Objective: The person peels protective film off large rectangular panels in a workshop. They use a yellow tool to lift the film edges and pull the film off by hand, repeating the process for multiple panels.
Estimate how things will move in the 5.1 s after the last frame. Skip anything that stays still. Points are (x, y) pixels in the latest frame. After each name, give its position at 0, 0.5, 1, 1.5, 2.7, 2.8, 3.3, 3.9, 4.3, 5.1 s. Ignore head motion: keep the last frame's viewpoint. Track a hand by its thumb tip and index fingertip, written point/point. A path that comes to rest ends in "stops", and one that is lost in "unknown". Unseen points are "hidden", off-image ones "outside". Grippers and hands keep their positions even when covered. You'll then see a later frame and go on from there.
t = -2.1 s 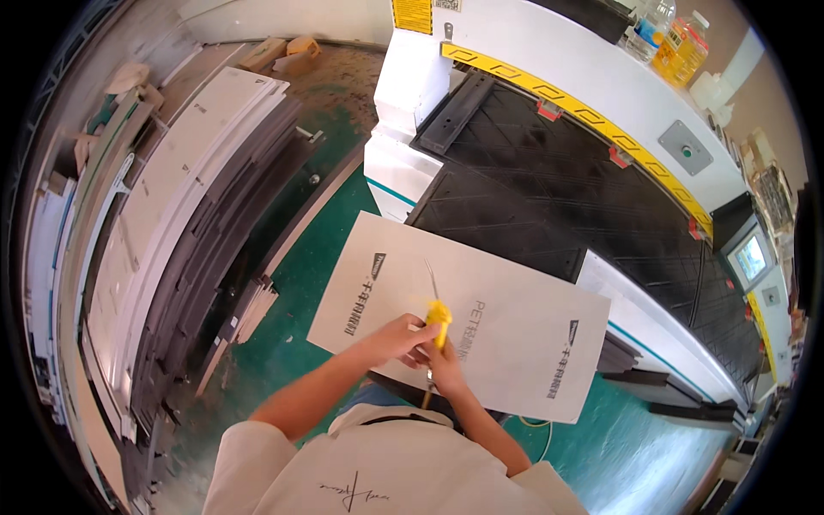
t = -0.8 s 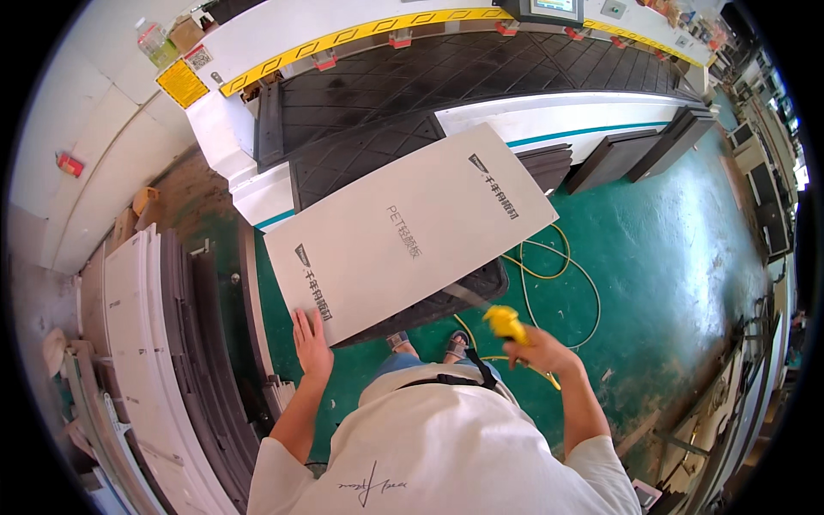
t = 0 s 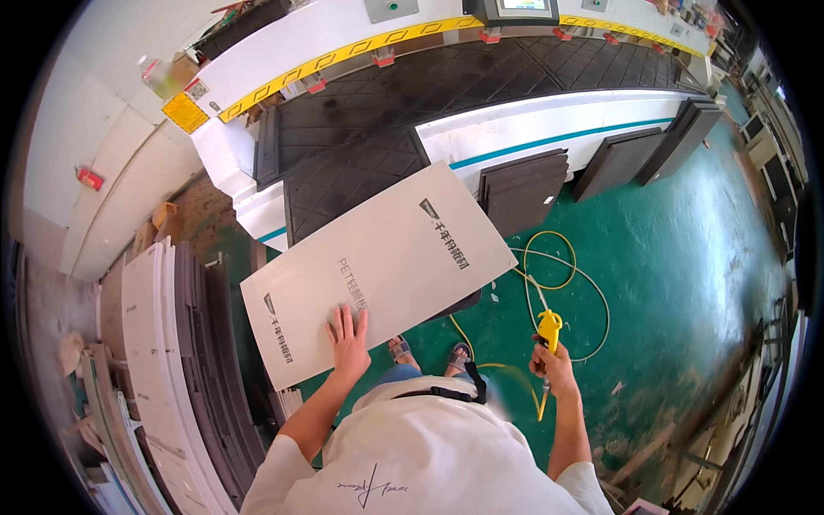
large beige rectangular panel: (373, 273) (352, 225) (370, 253) (368, 272) stops
yellow air blow gun with hose: (550, 328) (482, 336) (514, 320) (384, 248) (364, 261) (322, 270) (219, 351) (263, 361) stops
small flat metal blade: hidden hidden hidden hidden hidden hidden outside outside (419, 128) (436, 147)
left hand: (357, 346)/(363, 312) (252, 264)/(250, 234) (318, 200)/(313, 199) (310, 235)/(295, 222) (391, 331)/(397, 310) (352, 330)/(360, 306) (233, 339)/(239, 346) (281, 360)/(274, 364) (277, 358)/(268, 365) (282, 351)/(274, 362)
right hand: (533, 351)/(530, 344) (481, 363)/(472, 356) (494, 338)/(494, 334) (384, 266)/(386, 266) (354, 282)/(356, 272) (324, 289)/(329, 272) (424, 34)/(427, 28) outside (429, 137)/(429, 137) (450, 153)/(453, 153)

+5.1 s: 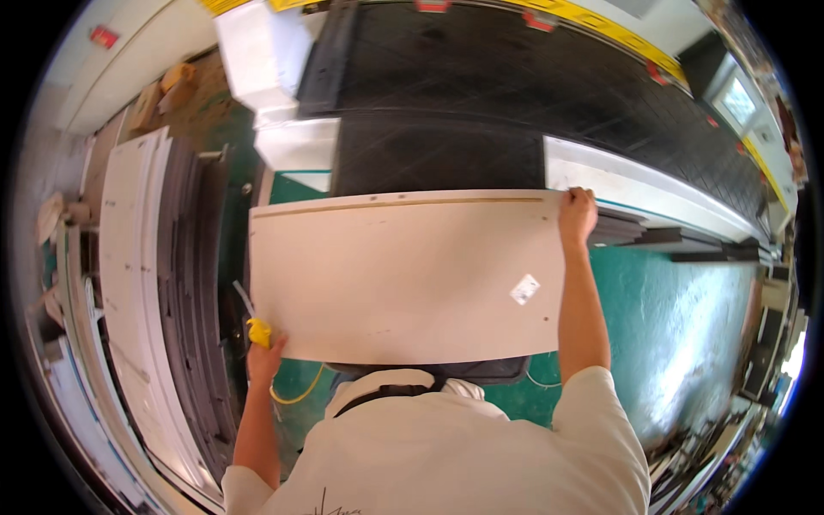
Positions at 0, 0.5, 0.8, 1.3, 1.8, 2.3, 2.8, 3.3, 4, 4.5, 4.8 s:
yellow air blow gun with hose: (260, 333) (274, 341) (277, 344) (267, 342) (246, 325) (259, 334) (250, 337) (247, 332) (253, 327) (236, 380) (212, 385)
small flat metal blade: (566, 192) (315, 177) (247, 198) (254, 244) (265, 294) (516, 199) (563, 198) (575, 359) (531, 345) (281, 346) (252, 356)
left hand: (284, 337)/(270, 339) (286, 347)/(289, 352) (284, 353)/(287, 355) (273, 346)/(278, 349) (257, 330)/(264, 326) (279, 334)/(278, 337) (269, 336)/(268, 342) (265, 331)/(264, 337) (272, 330)/(271, 335) (243, 381)/(232, 370) (222, 390)/(209, 381)
right hand: (567, 192)/(568, 192) (333, 196)/(334, 199) (270, 196)/(273, 194) (277, 274)/(270, 272) (288, 295)/(286, 292) (519, 196)/(521, 194) (565, 202)/(563, 202) (571, 372)/(568, 369) (536, 341)/(539, 335) (304, 350)/(301, 353) (265, 356)/(265, 354)

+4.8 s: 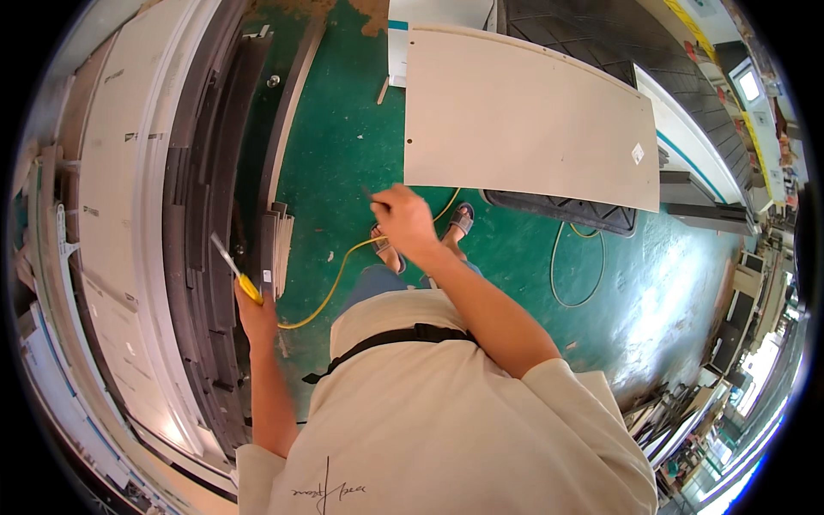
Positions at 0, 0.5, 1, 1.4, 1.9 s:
yellow air blow gun with hose: (249, 287) (385, 247) (564, 201) (520, 71) (601, 95)
small flat metal blade: (373, 198) (509, 190) (622, 198) (685, 126) hidden
left hand: (267, 292)/(244, 281) (395, 263)/(361, 260) (577, 228)/(541, 218) (540, 86)/(510, 102) (612, 104)/(597, 126)
right hand: (377, 207)/(377, 205) (503, 195)/(505, 194) (624, 192)/(621, 191) (687, 130)/(687, 131) unknown

